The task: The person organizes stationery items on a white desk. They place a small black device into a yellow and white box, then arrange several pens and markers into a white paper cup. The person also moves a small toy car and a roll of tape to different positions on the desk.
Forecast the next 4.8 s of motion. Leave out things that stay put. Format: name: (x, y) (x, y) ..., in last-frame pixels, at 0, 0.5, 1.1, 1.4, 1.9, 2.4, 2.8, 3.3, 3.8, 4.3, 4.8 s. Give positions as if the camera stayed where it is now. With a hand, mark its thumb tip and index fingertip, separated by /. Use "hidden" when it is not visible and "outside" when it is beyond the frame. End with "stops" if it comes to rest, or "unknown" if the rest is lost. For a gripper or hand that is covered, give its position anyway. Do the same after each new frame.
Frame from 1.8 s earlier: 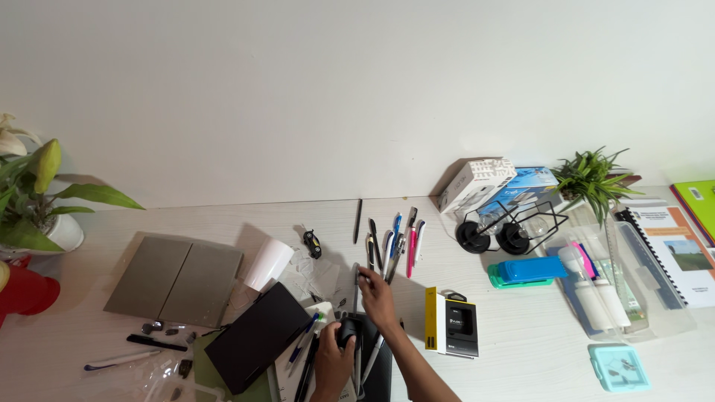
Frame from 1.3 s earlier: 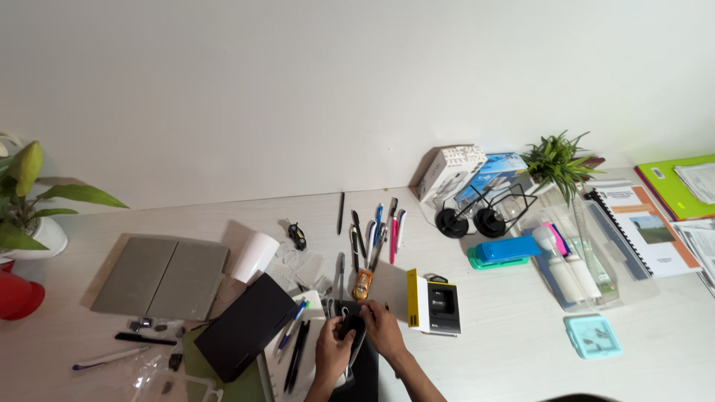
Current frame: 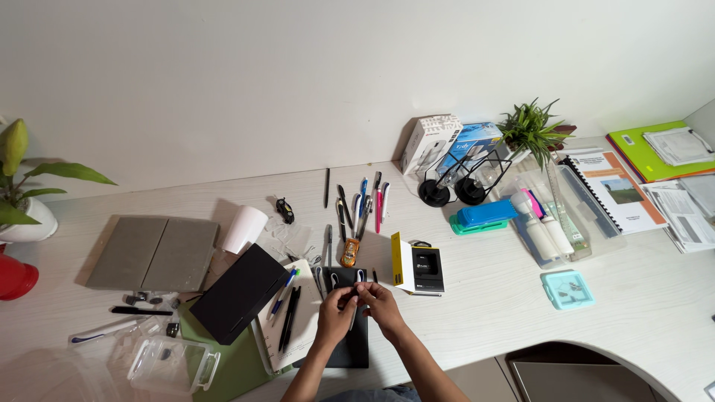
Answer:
black charging case: (350, 297) (347, 282) (346, 283) (343, 281) (342, 294) (343, 298) (343, 298) (346, 299) (350, 297) (357, 293) (341, 276)
left hand: (356, 297)/(351, 289) (344, 288)/(342, 281) (352, 291)/(349, 274) (341, 287)/(339, 276) (337, 286)/(337, 278) (331, 301)/(334, 295) (345, 301)/(331, 293) (347, 308)/(339, 299) (351, 305)/(347, 302) (356, 306)/(354, 303) (339, 282)/(342, 287)
right hand: (361, 287)/(355, 288) (359, 279)/(353, 271) (358, 275)/(353, 271) (357, 283)/(354, 281) (348, 294)/(351, 292) (348, 301)/(356, 279) (345, 304)/(356, 288) (348, 303)/(354, 290) (357, 292)/(360, 286) (368, 274)/(361, 285) (349, 297)/(348, 300)

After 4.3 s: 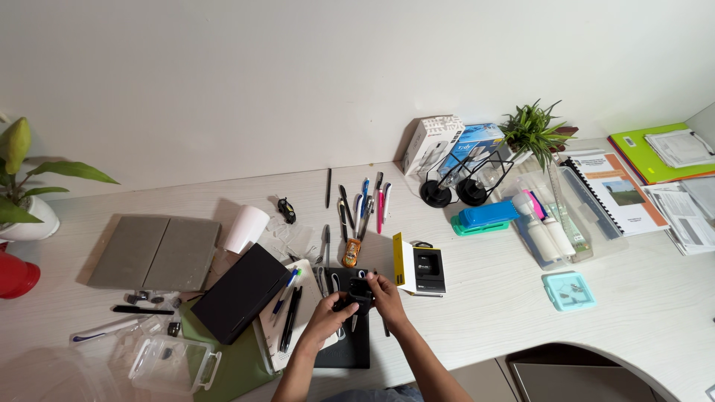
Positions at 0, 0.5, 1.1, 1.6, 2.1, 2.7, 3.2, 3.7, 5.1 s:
black charging case: (357, 293) (342, 276) (344, 274) (352, 267) (355, 263) (361, 273) (359, 281) stops
left hand: (357, 306)/(355, 303) (340, 282)/(343, 287) (340, 280)/(347, 278) (351, 279)/(353, 273) (355, 280)/(352, 266) (361, 288)/(359, 276) stops
right hand: (369, 274)/(362, 285) (350, 297)/(349, 300) (345, 300)/(351, 300) (369, 285)/(365, 281) (384, 273)/(384, 256) (370, 278)/(380, 274) (359, 281)/(366, 275) (367, 283)/(368, 268) (361, 283)/(372, 277)

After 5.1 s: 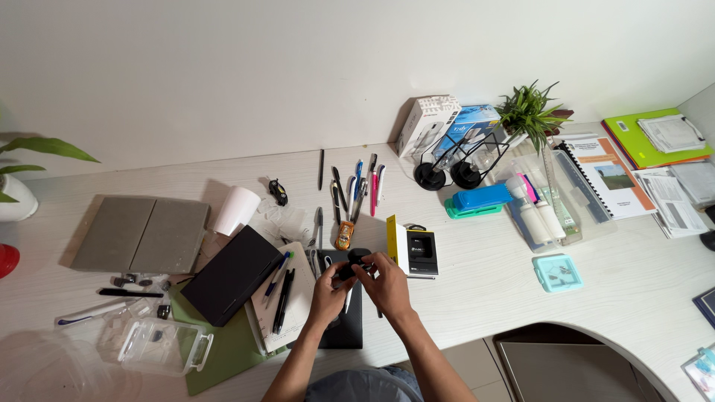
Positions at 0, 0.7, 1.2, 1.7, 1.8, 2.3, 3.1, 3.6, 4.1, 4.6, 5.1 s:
right hand: (355, 268)/(366, 263) (380, 253)/(382, 246) (386, 252)/(376, 247) (367, 268)/(366, 256) (367, 267)/(363, 255) (366, 268)/(363, 256) (360, 274)/(360, 265) (360, 272)/(358, 264) (374, 263)/(370, 256) (367, 270)/(369, 259) (370, 272)/(370, 261)

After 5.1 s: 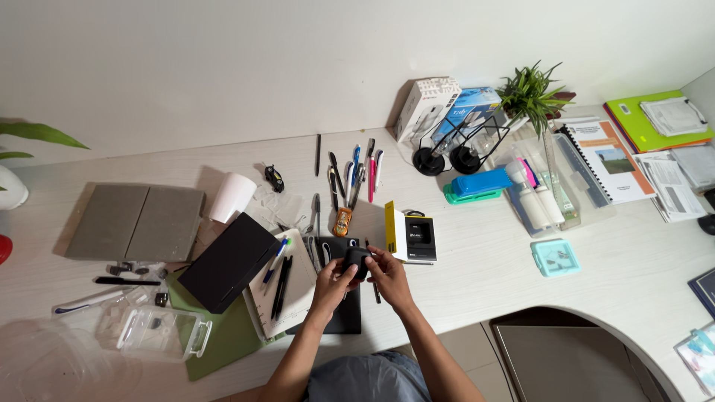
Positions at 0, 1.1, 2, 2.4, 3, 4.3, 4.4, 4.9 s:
black charging case: (356, 262) (418, 265) (433, 254) (426, 252) (423, 247) (434, 231) (432, 229) (417, 229)
left hand: (355, 266)/(354, 262) (415, 279)/(407, 262) (431, 267)/(422, 258) (419, 265)/(414, 253) (397, 272)/(395, 269) (418, 263)/(407, 248) stops
right hand: (368, 259)/(367, 248) (431, 266)/(429, 252) (443, 261)/(442, 242) (432, 263)/(432, 240) (430, 254)/(437, 235) (442, 236)/(445, 221) (440, 233)/(444, 219) (423, 236)/(427, 217)

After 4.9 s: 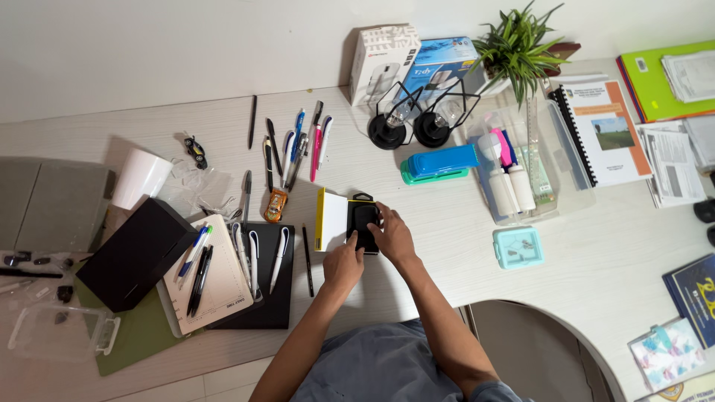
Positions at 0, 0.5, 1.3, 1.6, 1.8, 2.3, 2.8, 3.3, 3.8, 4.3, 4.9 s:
left hand: (362, 251)/(354, 234) (364, 252)/(355, 230) (366, 255)/(350, 231) (365, 254)/(351, 230) (366, 255)/(351, 229) (358, 264)/(352, 248) (333, 248)/(323, 232) (361, 255)/(354, 233) (366, 254)/(359, 233) (362, 254)/(359, 233) (359, 254)/(358, 236)
right hand: (371, 227)/(380, 204) (367, 219)/(378, 206) (371, 218)/(378, 213) (372, 220)/(377, 206) (371, 222)/(372, 209) (361, 231)/(378, 207) (368, 244)/(383, 223) (382, 246)/(376, 228) (372, 243)/(379, 224) (371, 243)/(389, 219) (373, 242)/(382, 226)

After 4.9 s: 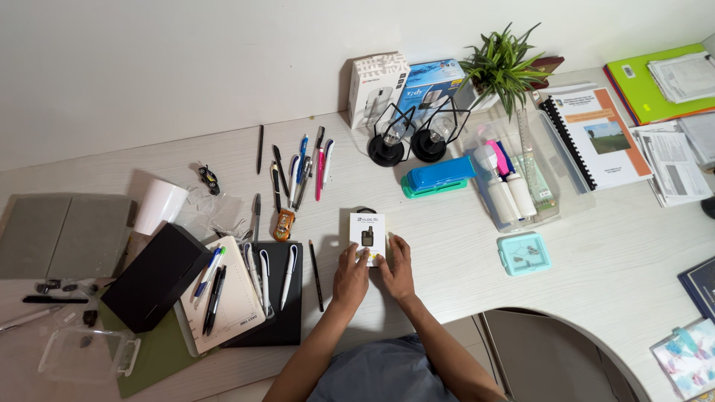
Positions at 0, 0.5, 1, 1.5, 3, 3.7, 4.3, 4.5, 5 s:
yellow and white box: (368, 238) (355, 237) (357, 237) (356, 212) (344, 137) (346, 131) (347, 125) stops
left hand: (368, 268)/(366, 250) (357, 255)/(339, 235) (348, 243)/(344, 237) (347, 222)/(338, 209) (320, 196)/(320, 174) (330, 170)/(322, 148) (343, 149)/(325, 129) (344, 150)/(326, 128) (342, 155)/(323, 130)
right hand: (381, 256)/(389, 240) (374, 243)/(378, 237) (372, 245)/(368, 239) (360, 215)/(371, 202) (327, 151)/(364, 122) (332, 147)/(363, 135) (346, 145)/(356, 136) stops

